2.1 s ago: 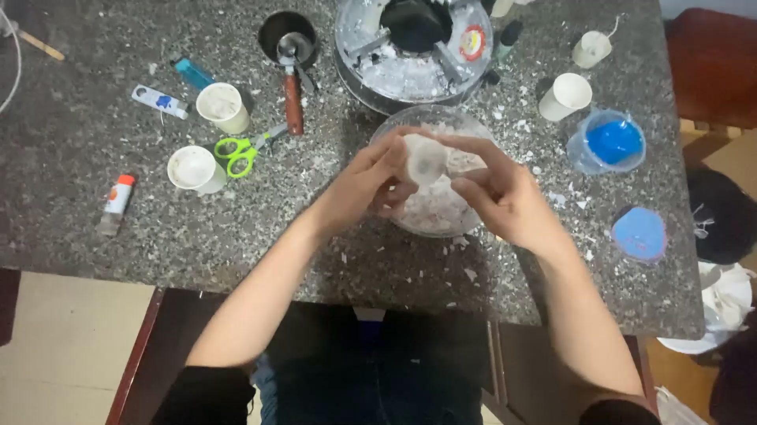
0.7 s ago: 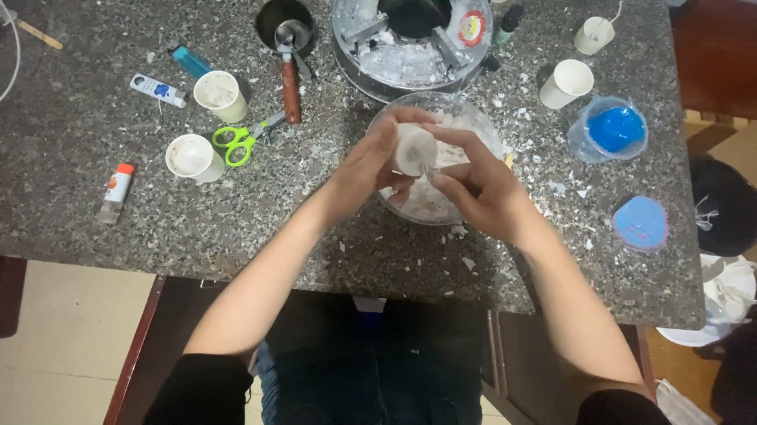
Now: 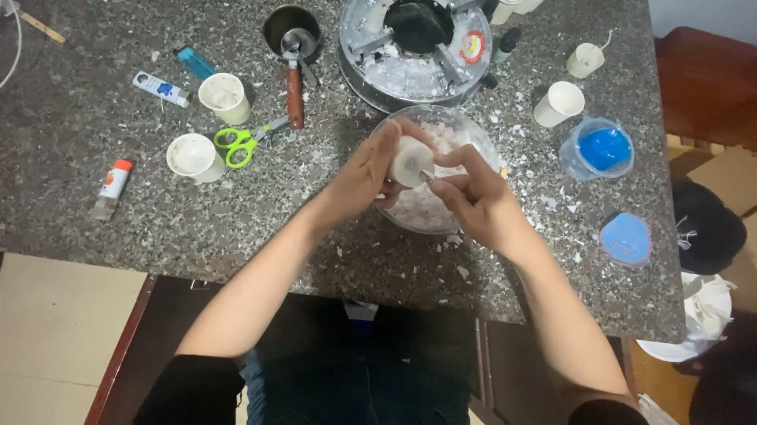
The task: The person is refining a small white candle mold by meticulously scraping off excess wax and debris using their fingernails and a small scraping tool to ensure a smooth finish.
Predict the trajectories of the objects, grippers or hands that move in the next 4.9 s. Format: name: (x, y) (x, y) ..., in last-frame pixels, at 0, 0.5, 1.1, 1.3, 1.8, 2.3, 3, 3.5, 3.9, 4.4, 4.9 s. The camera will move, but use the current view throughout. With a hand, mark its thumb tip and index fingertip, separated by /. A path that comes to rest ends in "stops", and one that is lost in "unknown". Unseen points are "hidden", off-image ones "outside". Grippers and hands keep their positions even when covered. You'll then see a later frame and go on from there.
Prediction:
small white candle: (412, 162) (423, 153) (428, 164) (427, 161) (430, 165) (427, 165) (406, 180) (414, 158) (417, 146) (414, 152) (430, 108)
small metal scraping blade: (427, 177) (434, 176) (442, 174) (435, 186) (445, 180) (436, 180) (417, 201) (423, 180) (428, 153) (424, 161) (472, 138)
left hand: (392, 117)/(438, 146) (402, 136)/(438, 127) (410, 146)/(445, 142) (404, 145)/(441, 140) (408, 150)/(447, 147) (407, 142)/(443, 152) (403, 126)/(428, 177) (419, 100)/(433, 162) (411, 86)/(442, 145) (406, 100)/(431, 145) (436, 130)/(436, 77)
right hand: (440, 186)/(438, 165) (437, 181)/(432, 128) (453, 181)/(448, 150) (441, 189)/(438, 147) (450, 189)/(443, 149) (448, 189)/(443, 155) (423, 204)/(416, 163) (431, 187)/(421, 136) (437, 157)/(421, 121) (435, 168)/(429, 133) (474, 148)/(466, 120)

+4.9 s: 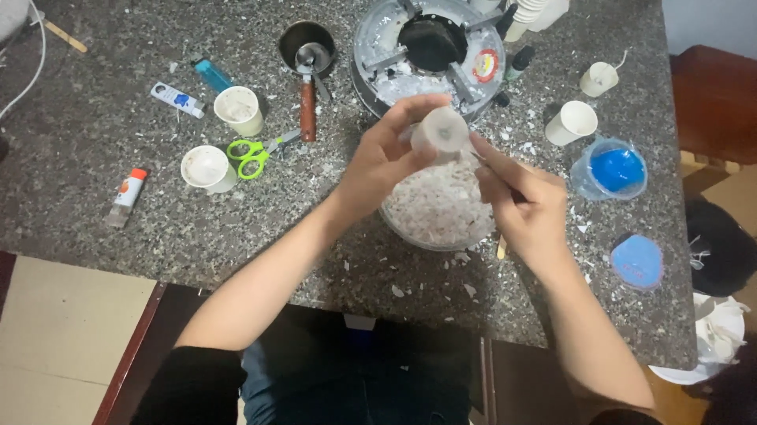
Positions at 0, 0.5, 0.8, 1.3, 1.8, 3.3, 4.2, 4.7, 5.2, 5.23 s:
small white candle: (441, 132) (437, 150) (442, 157) (444, 164) (442, 168) (439, 156) (439, 157) (429, 151) (444, 153) (445, 152)
small metal scraping blade: (483, 162) (450, 185) (453, 191) (452, 195) (457, 189) (456, 179) stops
left hand: (446, 154)/(448, 101) (459, 182)/(441, 130) (467, 201)/(447, 141) (470, 207)/(447, 148) (465, 206)/(447, 153) (456, 184)/(446, 131) (464, 190)/(438, 138) (454, 176)/(435, 128) (458, 180)/(454, 125) (460, 181)/(455, 123)
right hand: (484, 171)/(477, 144) (459, 188)/(465, 134) (464, 193)/(461, 138) (462, 208)/(456, 142) (470, 200)/(461, 158) (467, 184)/(472, 137) (460, 187)/(469, 146) (467, 190)/(465, 148) stops

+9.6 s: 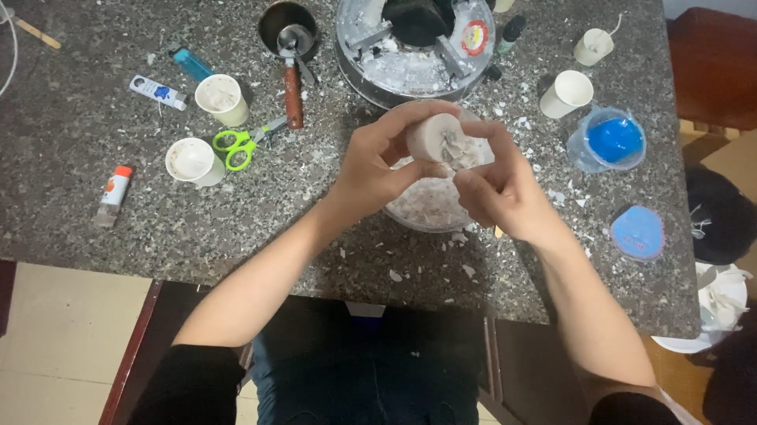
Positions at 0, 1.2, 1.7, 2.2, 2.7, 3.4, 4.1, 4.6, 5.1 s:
small metal scraping blade: (453, 162) (449, 160) (454, 158) (444, 166) (450, 161) (445, 166) (451, 155) (438, 171) (460, 149)
left hand: (453, 170)/(451, 105) (437, 149)/(450, 103) (441, 155)/(452, 110) (435, 149)/(451, 106) (440, 150)/(455, 107) (437, 152)/(448, 105) (432, 148)/(450, 110) (415, 134)/(435, 125) (407, 122)/(429, 105)
right hand: (464, 177)/(455, 131) (461, 172)/(457, 115) (464, 170)/(459, 131) (456, 176)/(457, 133) (458, 173)/(458, 129) (454, 175)/(457, 122) (462, 169)/(459, 128) (450, 181)/(451, 131) (446, 171)/(448, 125)

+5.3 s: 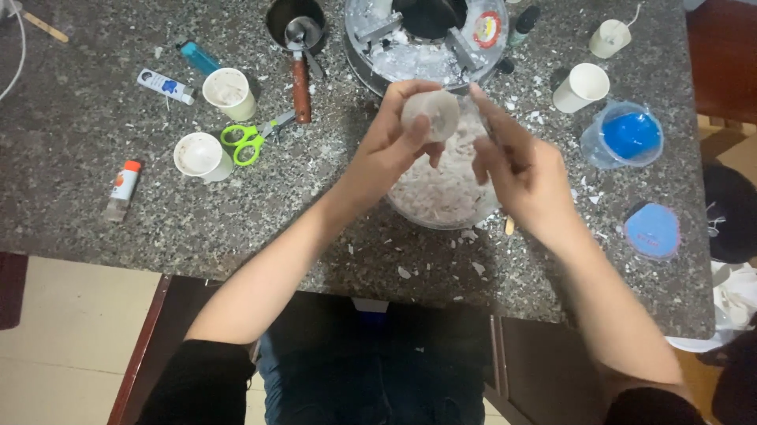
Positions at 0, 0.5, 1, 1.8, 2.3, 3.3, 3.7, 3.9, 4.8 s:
small white candle: (432, 116) (436, 120) (439, 123) (440, 131) (435, 124) (439, 132) (439, 129) (438, 130) (442, 143)
small metal scraping blade: (488, 128) (439, 157) (446, 155) (447, 163) (454, 154) (461, 155) (468, 152) stops
left hand: (419, 118)/(435, 91) (411, 121)/(441, 92) (429, 133)/(453, 94) (433, 141)/(452, 101) (437, 143)/(434, 97) (466, 165)/(454, 101) (471, 163)/(455, 98) (468, 161)/(456, 100) (458, 176)/(459, 119)
right hand: (485, 143)/(474, 101) (451, 165)/(454, 109) (460, 166)/(458, 111) (459, 172)/(461, 119) (466, 165)/(459, 111) (474, 165)/(466, 127) (475, 161)/(461, 114) (483, 168)/(468, 124) (481, 170)/(472, 145)

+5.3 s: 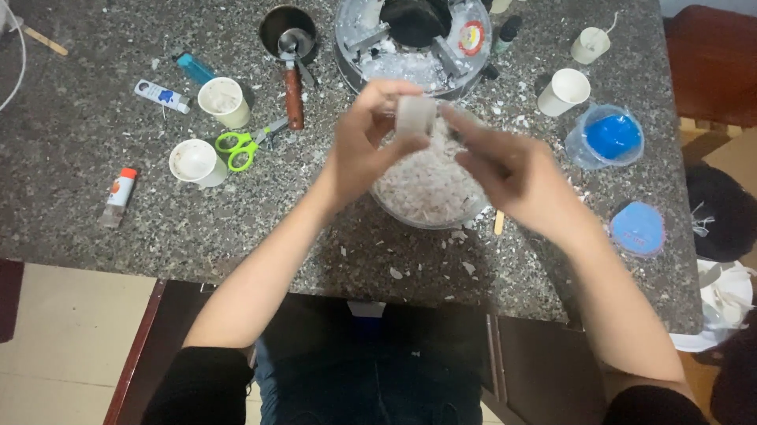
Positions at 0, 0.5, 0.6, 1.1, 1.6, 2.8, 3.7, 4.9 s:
small white candle: (414, 117) (397, 124) (408, 126) (416, 133) (424, 135) (429, 142) stops
small metal scraping blade: (455, 135) (437, 140) (431, 132) (440, 130) (448, 143) (445, 147) (449, 142) (451, 152)
left hand: (435, 146)/(424, 95) (378, 93)/(415, 107) (377, 92)/(427, 93) (383, 109)/(425, 106) (402, 109)/(444, 108) (403, 118)/(450, 115) (404, 121)/(448, 117) (410, 125)/(443, 140)
right hand: (455, 156)/(437, 129) (448, 140)/(441, 153) (449, 133)/(427, 157) (452, 136)/(444, 166) (460, 138)/(454, 169) (422, 168)/(451, 178) (428, 164)/(455, 174) (436, 156)/(461, 183)

